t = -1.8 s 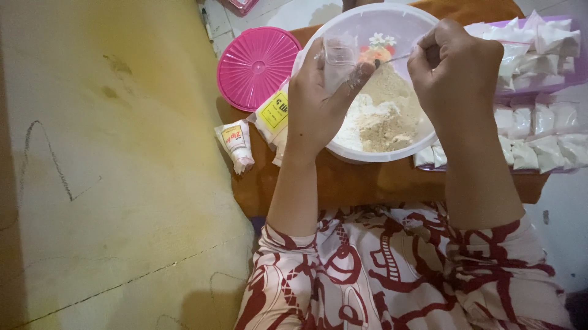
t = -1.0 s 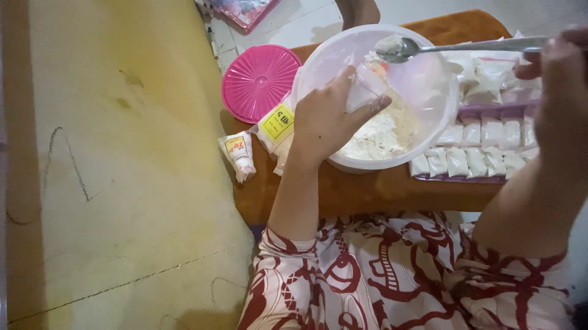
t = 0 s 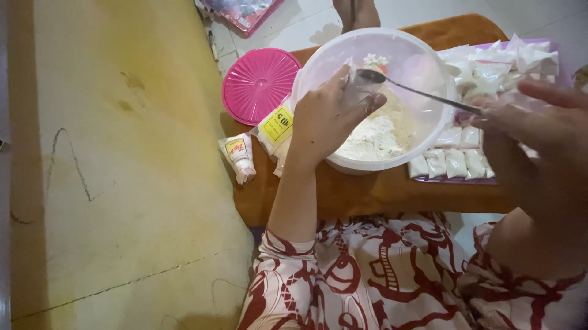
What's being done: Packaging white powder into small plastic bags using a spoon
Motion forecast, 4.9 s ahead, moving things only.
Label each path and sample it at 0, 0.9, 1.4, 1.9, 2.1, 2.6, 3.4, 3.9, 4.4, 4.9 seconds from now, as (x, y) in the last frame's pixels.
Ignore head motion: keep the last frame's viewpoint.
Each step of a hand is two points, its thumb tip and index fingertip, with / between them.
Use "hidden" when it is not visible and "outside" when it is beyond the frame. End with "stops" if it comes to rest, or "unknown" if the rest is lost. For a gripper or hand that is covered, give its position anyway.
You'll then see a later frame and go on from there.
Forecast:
small clear plastic bag: (360, 91) (345, 85) (343, 83) (341, 85) (340, 84) (341, 85) (341, 85) (342, 86) (362, 91) (361, 94)
long metal spoon: (430, 96) (413, 81) (384, 72) (388, 77) (388, 81) (383, 81) (379, 79) (393, 68) (463, 46) (447, 79)
left hand: (382, 99)/(342, 70) (370, 91)/(339, 69) (369, 91)/(347, 73) (367, 92)/(346, 72) (368, 92)/(349, 75) (368, 91)/(347, 72) (368, 92)/(345, 74) (368, 94)/(344, 74) (382, 103)/(344, 73) (385, 106)/(348, 72)
right hand: (485, 111)/(496, 113) (459, 65)/(467, 63) (395, 68)/(405, 65) (402, 70)/(408, 71) (403, 72)/(408, 75) (395, 76)/(404, 77) (389, 73)/(396, 70) (420, 64)/(430, 63) (549, 38)/(551, 30) (518, 80)/(534, 72)

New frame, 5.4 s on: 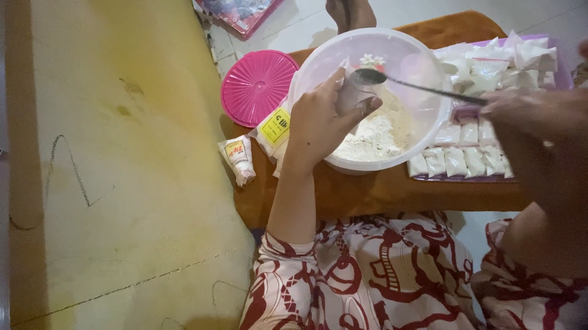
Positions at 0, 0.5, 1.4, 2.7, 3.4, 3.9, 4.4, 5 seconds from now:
small clear plastic bag: (356, 93) (333, 80) (327, 83) (336, 88) (357, 96) (339, 84) (321, 81) (322, 80)
long metal spoon: (429, 90) (401, 66) (378, 81) (421, 52) (439, 80) (464, 46) (368, 89) (365, 90)
left hand: (379, 103)/(339, 71) (361, 88)/(335, 62) (357, 90)/(333, 63) (363, 95)/(334, 70) (382, 109)/(341, 72) (363, 90)/(341, 70) (350, 86)/(333, 66) (350, 86)/(323, 57)
right hand: (487, 103)/(485, 121) (442, 49)/(442, 50) (391, 74)/(394, 63) (490, 34)/(491, 32) (508, 89)/(516, 92) (545, 90)/(534, 85) (380, 80)/(383, 70) (375, 82)/(377, 77)

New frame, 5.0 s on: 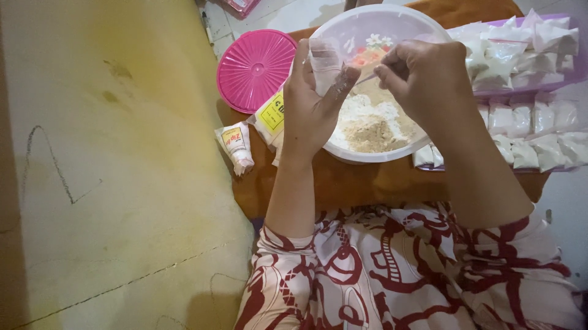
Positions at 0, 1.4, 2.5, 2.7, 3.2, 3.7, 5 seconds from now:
small clear plastic bag: (325, 66) (326, 66) (363, 79) (366, 80) (363, 82) (337, 69) (334, 71)
long metal spoon: (371, 76) (372, 75) (482, 28) (482, 40) (442, 84) (440, 57) (376, 79)
left hand: (355, 72)/(327, 40) (358, 74)/(333, 44) (387, 94)/(345, 60) (390, 97)/(350, 59) (392, 96)/(349, 58) (364, 77)/(346, 52) (367, 83)/(338, 46)
right hand: (382, 68)/(385, 62) (382, 68)/(385, 62) outside/(578, 7) outside/(577, 20) (514, 96)/(526, 105) (497, 46)/(508, 43) (384, 81)/(388, 68)

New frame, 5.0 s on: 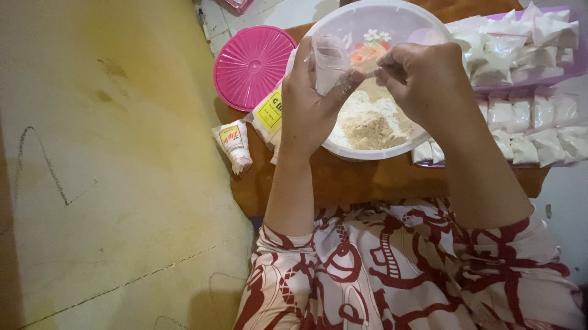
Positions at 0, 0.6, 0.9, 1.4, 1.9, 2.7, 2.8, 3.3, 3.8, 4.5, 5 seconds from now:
small clear plastic bag: (330, 65) (329, 66) (329, 66) (361, 72) (361, 78) (337, 65) (336, 63) (328, 64) stops
long metal spoon: (373, 73) (372, 69) (381, 66) (466, 16) (453, 53) (397, 57) (382, 56) (377, 59) (374, 67) (373, 64) (379, 60)
left hand: (364, 77)/(334, 40) (364, 78)/(334, 39) (363, 78)/(336, 45) (385, 90)/(339, 52) (387, 92)/(349, 52) (368, 74)/(346, 56) (366, 72)/(342, 53) (360, 73)/(333, 44) (359, 73)/(332, 39) (360, 73)/(333, 38) (360, 76)/(334, 48)
right hand: (381, 75)/(386, 62) (383, 68)/(386, 58) (399, 58)/(401, 51) outside (547, 38)/(553, 29) (431, 33)/(431, 29) (402, 39)/(405, 39) (393, 53)/(398, 45) (386, 62)/(387, 51) (386, 60)/(388, 46) (405, 48)/(407, 42)

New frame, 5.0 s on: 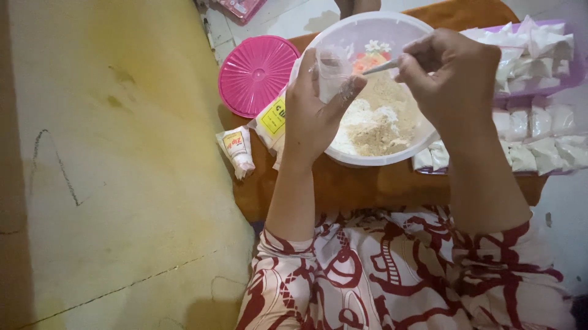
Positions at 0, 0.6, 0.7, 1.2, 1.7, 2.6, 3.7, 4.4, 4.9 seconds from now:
small clear plastic bag: (333, 74) (364, 85) (366, 84) (362, 86) (344, 76) (327, 68) (329, 68) (327, 71) (365, 81)
long metal spoon: (382, 67) (476, 34) (477, 36) (437, 73) (414, 68) (377, 60) (372, 67) (394, 56) (472, 30)
left hand: (364, 83)/(338, 54) (386, 102)/(350, 63) (386, 101)/(351, 62) (388, 102)/(349, 60) (368, 83)/(335, 53) (353, 77)/(326, 45) (357, 77)/(334, 43) (356, 77)/(332, 48) (383, 98)/(352, 62)
right hand: (408, 55)/(409, 49) outside/(570, 6) outside/(578, 7) (510, 57)/(522, 60) unknown

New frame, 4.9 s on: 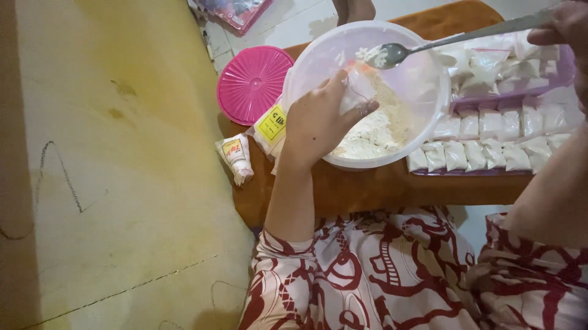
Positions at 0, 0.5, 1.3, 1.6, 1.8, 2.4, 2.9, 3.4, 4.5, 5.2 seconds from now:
small clear plastic bag: (356, 89) (354, 91) (331, 79) (324, 80) (323, 79) (323, 81) (323, 81) (323, 81) (321, 80) (349, 86)
long metal spoon: (459, 38) (441, 66) (442, 57) (374, 69) (373, 72) (365, 91) (371, 77) (371, 76) (371, 67) (451, 35)
left hand: (374, 104)/(344, 71) (374, 103)/(340, 72) (353, 84)/(332, 60) (347, 86)/(323, 57) (349, 87)/(328, 62) (351, 88)/(326, 59) (351, 89)/(329, 60) (351, 90)/(327, 61) (350, 88)/(329, 67) (370, 98)/(331, 67)
right hand: (546, 29)/(536, 27) (522, 57)/(522, 77) (502, 38)/(502, 41) (395, 49)/(395, 52) (386, 60)/(388, 53) (377, 88)/(374, 76) (387, 72)/(385, 57) (388, 66)/(387, 57) (391, 55)/(391, 48) outside

